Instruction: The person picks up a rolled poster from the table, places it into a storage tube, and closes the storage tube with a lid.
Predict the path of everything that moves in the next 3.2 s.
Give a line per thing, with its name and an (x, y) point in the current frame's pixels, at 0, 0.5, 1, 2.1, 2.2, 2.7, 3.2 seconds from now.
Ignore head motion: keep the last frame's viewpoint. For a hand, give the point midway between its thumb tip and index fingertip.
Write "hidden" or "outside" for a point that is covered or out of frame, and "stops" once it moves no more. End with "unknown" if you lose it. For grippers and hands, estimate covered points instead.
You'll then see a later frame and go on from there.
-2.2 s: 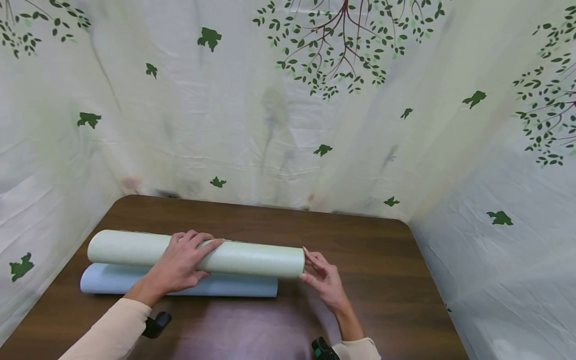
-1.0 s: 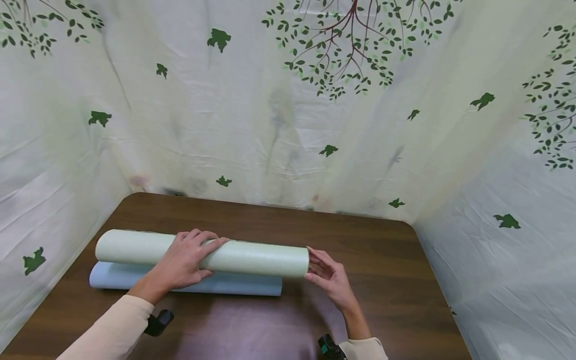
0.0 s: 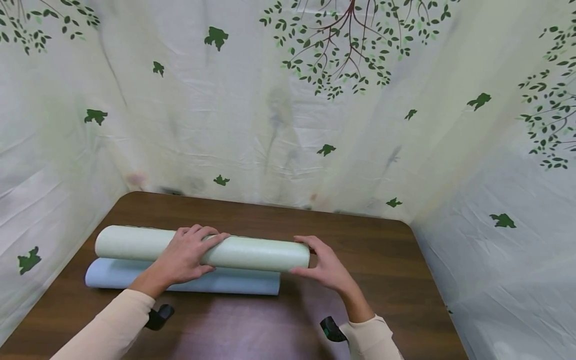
right hand: (283, 254) (268, 256) (266, 249) (260, 245) (259, 246) stops

